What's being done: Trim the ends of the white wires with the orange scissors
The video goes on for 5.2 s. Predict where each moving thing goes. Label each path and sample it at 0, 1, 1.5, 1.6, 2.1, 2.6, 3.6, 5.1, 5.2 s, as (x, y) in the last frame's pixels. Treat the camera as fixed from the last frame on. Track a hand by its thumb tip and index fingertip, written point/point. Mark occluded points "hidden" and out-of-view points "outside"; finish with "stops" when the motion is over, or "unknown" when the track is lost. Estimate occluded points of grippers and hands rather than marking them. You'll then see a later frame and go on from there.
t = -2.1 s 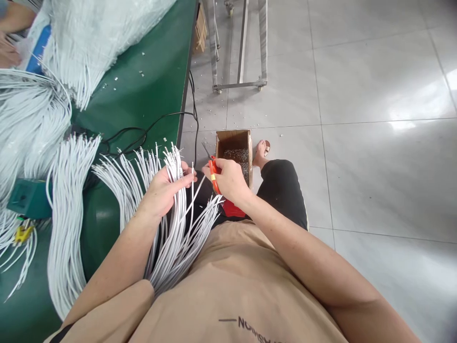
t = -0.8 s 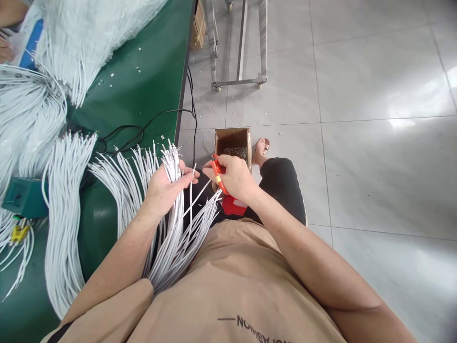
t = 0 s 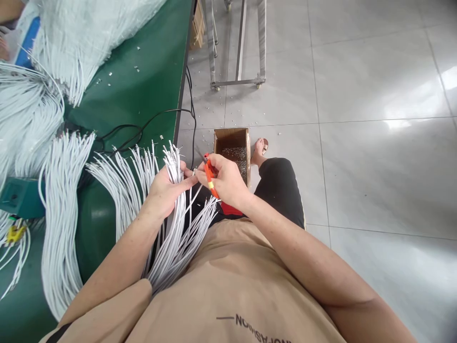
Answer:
orange scissors: (209, 174) (200, 177) (207, 180) (207, 181) (208, 182) (210, 174) (219, 168) (209, 173) (209, 172)
right hand: (199, 173)/(204, 176) (196, 177)/(207, 184) (208, 183)/(214, 189) (207, 184)/(213, 190) (206, 186)/(217, 191) (197, 177)/(193, 177) (202, 165)/(206, 172) (206, 174)/(216, 179) (206, 175)/(217, 179)

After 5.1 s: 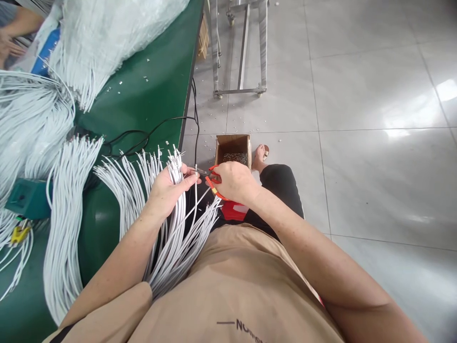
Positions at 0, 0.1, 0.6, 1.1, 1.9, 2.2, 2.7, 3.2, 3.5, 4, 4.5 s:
orange scissors: (211, 178) (211, 178) (212, 181) (218, 169) (220, 165) (204, 179) (210, 182) (208, 184) (209, 183) (209, 185) (214, 174)
left hand: (198, 176)/(188, 173) (198, 177)/(189, 174) (198, 177)/(188, 174) (201, 181)/(191, 178) (196, 187)/(196, 170) (196, 187)/(196, 166) (194, 183)/(185, 171) (196, 185)/(186, 174) (196, 183)/(187, 177) stops
right hand: (209, 179)/(218, 184) (209, 180)/(219, 184) (214, 184)/(221, 190) (204, 174)/(202, 174) (208, 164)/(207, 166) (197, 178)/(202, 182) (205, 181)/(211, 189) (208, 188)/(215, 193) (211, 189)/(216, 194) (210, 188)/(216, 195) (201, 176)/(200, 178)

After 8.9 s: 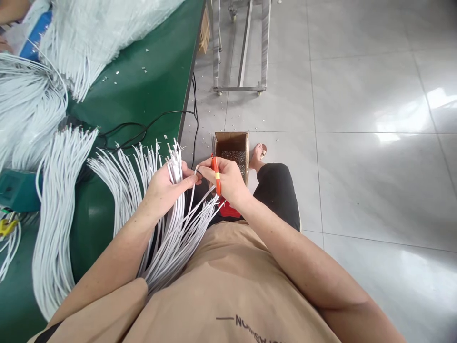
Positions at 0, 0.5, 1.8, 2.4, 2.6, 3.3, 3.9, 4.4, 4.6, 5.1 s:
orange scissors: (216, 169) (210, 170) (205, 157) (205, 170) (206, 170) (208, 174) (215, 166) (221, 163) (211, 169) (205, 171)
left hand: (199, 177)/(188, 173) (197, 176)/(192, 169) (189, 165)/(182, 161) (189, 166)/(182, 163) (190, 168)/(183, 163) (188, 168)/(175, 169) (196, 171)/(180, 174) (193, 169)/(176, 171) (194, 169)/(181, 170) (194, 171)/(195, 162)
right hand: (201, 171)/(199, 172) (195, 169)/(196, 169) (188, 155)/(188, 157) (203, 172)/(213, 178) (202, 170)/(214, 179) (203, 174)/(212, 182) (195, 167)/(202, 171) (204, 160)/(204, 165) (199, 163)/(197, 166) (198, 173)/(203, 177)

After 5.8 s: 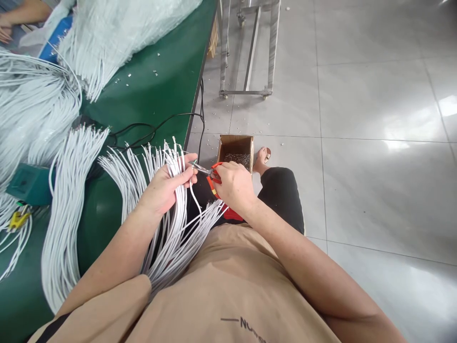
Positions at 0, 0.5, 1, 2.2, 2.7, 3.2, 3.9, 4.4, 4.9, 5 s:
orange scissors: (212, 174) (214, 175) (215, 173) (227, 155) (213, 157) (213, 161) (211, 171) (215, 170) (210, 172) (211, 172)
left hand: (195, 169)/(196, 157) (198, 172)/(199, 159) (199, 172)/(197, 159) (195, 166)/(198, 163) (196, 168)/(190, 154) (197, 170)/(196, 155) (195, 170)/(193, 153) (195, 169)/(192, 154) (197, 168)/(194, 166) (197, 168)/(195, 166)
right hand: (214, 174)/(217, 180) (216, 173)/(220, 180) (215, 171)/(222, 178) (210, 150)/(209, 147) (198, 160)/(194, 159) (199, 161)/(199, 163) (213, 170)/(217, 174) (206, 167)/(219, 177) (206, 173)/(217, 181) (207, 173)/(218, 181)

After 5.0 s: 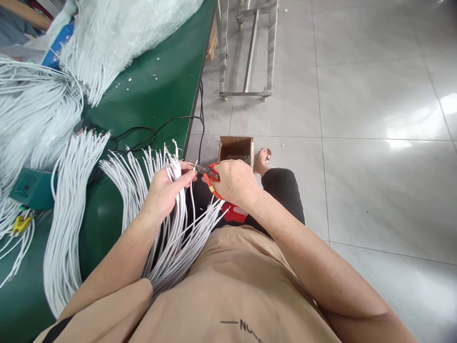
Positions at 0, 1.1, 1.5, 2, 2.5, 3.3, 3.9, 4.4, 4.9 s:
orange scissors: (210, 174) (212, 179) (212, 179) (214, 179) (217, 168) (221, 172) (223, 170) (221, 170) (224, 173)
left hand: (197, 172)/(194, 169) (194, 172)/(195, 178) (197, 174)/(196, 175) (195, 173)/(197, 179) (200, 175)/(200, 179) (201, 176)/(202, 179) (199, 176)/(200, 174) (199, 177)/(201, 179) (201, 177)/(198, 173)
right hand: (207, 176)/(218, 184) (210, 180)/(218, 185) (209, 178)/(219, 184) (210, 179)/(217, 185) (204, 172)/(200, 170) (205, 173)/(202, 174) (206, 169)/(202, 168) (203, 172)/(204, 176) (206, 171)/(209, 176)

